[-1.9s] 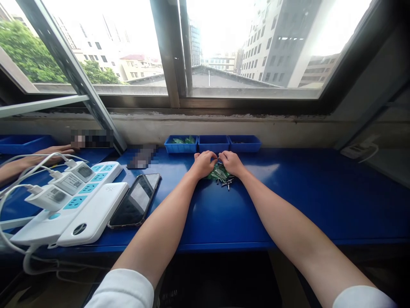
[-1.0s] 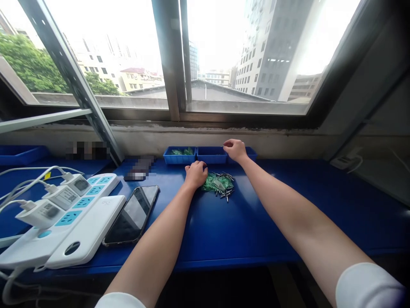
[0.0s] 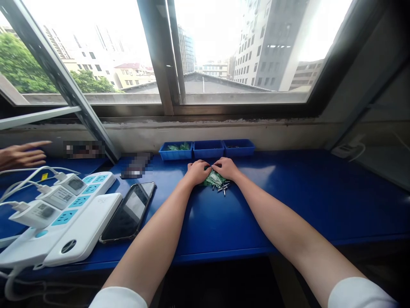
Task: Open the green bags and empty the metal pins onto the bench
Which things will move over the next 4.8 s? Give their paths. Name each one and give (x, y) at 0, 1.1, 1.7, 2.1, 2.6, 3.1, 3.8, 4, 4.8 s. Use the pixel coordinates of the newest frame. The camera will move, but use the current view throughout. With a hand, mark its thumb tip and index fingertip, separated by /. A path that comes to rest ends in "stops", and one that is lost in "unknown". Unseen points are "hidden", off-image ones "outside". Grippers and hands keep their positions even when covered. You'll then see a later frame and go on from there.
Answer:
metal pin: hidden (213, 161) (223, 145) (233, 143) hidden hidden hidden hidden hidden
left hand: (211, 167)/(211, 168) (205, 162)/(209, 164) (200, 160)/(200, 153) (202, 164)/(202, 161) (203, 162)/(206, 161) (201, 162)/(203, 161) (212, 165)/(212, 161) (214, 164)/(214, 160) (208, 159)/(207, 161)
right hand: (213, 166)/(213, 167) (215, 157)/(216, 162) (224, 156)/(224, 147) (228, 157)/(233, 144) (226, 158)/(226, 150) (220, 166)/(220, 168) (214, 162)/(214, 164) (211, 162)/(212, 161) (213, 161)/(212, 160)

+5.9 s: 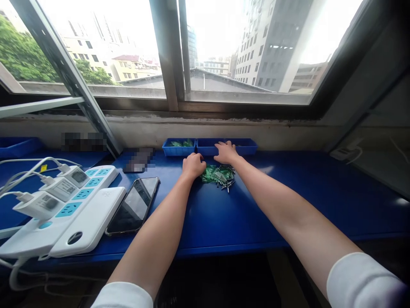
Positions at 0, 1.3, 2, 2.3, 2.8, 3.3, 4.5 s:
metal pin: hidden (217, 160) (217, 159) (226, 141) hidden hidden hidden
left hand: (203, 162)/(203, 161) (215, 161)/(216, 159) (213, 159)/(213, 161) (209, 157)/(205, 153) (211, 161)/(208, 162) (211, 164)/(209, 164) (217, 161)/(218, 164)
right hand: (216, 156)/(216, 145) (219, 157)/(219, 164) (221, 159)/(218, 158) (227, 150)/(227, 144) (228, 153)/(229, 148) (222, 165)/(223, 167) (218, 161)/(220, 158)

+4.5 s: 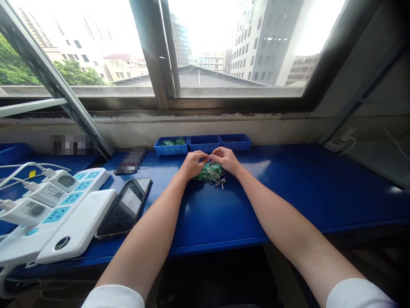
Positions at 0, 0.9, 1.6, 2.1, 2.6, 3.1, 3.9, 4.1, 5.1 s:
metal pin: hidden hidden hidden hidden hidden (210, 157) (208, 154) (211, 143) hidden
left hand: (209, 159)/(211, 161) (206, 154)/(208, 160) (201, 154)/(200, 156) (200, 158)/(201, 160) (204, 160)/(202, 159) (208, 159)/(209, 157) (207, 155)/(206, 152) (201, 158)/(200, 155) (199, 159)/(198, 161)
right hand: (210, 158)/(212, 155) (212, 155)/(211, 151) (222, 144)/(225, 134) (219, 158)/(217, 157) (215, 163)/(215, 164) (212, 155)/(213, 163) (212, 154)/(210, 153) (213, 151)/(211, 144) (210, 149)/(209, 143)

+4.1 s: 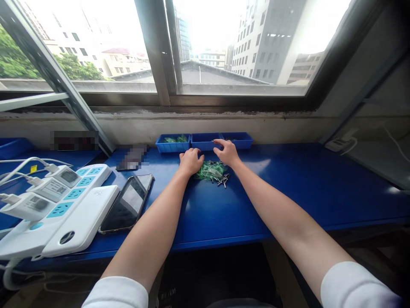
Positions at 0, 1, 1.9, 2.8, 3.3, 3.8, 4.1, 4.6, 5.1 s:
metal pin: hidden hidden hidden hidden (212, 155) (208, 154) (210, 151) (227, 138) hidden
left hand: (203, 155)/(201, 153) (201, 157)/(200, 158) (205, 159)/(204, 160) (208, 155)/(209, 152) (212, 158)/(212, 159) (205, 157)/(206, 161) (205, 156)/(205, 154) (197, 156)/(200, 157) (197, 157)/(198, 157)
right hand: (215, 149)/(213, 142) (212, 147)/(211, 141) (211, 162)/(211, 163) (213, 154)/(211, 156) (215, 149)/(215, 152) (213, 156)/(210, 154) (218, 154)/(214, 150) (226, 151)/(229, 139) (232, 141)/(234, 131)

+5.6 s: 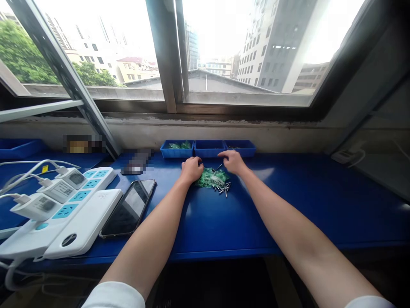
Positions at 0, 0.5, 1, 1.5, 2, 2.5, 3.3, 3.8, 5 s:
metal pin: hidden hidden hidden (214, 163) (212, 161) (218, 153) hidden hidden hidden
left hand: (202, 164)/(202, 162) (202, 163)/(203, 161) (206, 163)/(207, 162) (215, 164)/(215, 165) (211, 163)/(211, 165) (206, 162)/(205, 159) (203, 163)/(199, 165) (204, 164)/(199, 164) (204, 160)/(206, 157)
right hand: (226, 159)/(218, 155) (223, 167)/(220, 168) (225, 162)/(220, 161) (216, 161)/(217, 162) (217, 163)/(215, 161) (224, 159)/(222, 152) (215, 166)/(216, 168) (217, 168)/(218, 170) (219, 157)/(217, 151)

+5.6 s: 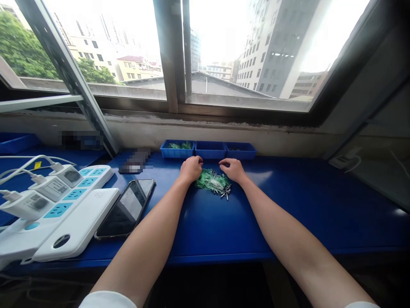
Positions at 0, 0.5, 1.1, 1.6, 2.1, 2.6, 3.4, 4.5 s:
small green plastic bag: hidden hidden (205, 178) (205, 173) (217, 167) (215, 162) (188, 140) (187, 145)
left hand: (201, 162)/(202, 162) (202, 161)/(197, 164) (207, 169)/(200, 168) (203, 164)/(200, 164) (215, 163)/(212, 161) (215, 164)/(212, 162) (184, 137)/(185, 133) (202, 157)/(203, 158)
right hand: (221, 165)/(218, 164) (209, 178)/(210, 173) (211, 173)/(213, 171) (213, 169)/(216, 168) (219, 160)/(223, 162) (218, 162)/(218, 161) (215, 171)/(214, 168) (204, 186)/(207, 174)

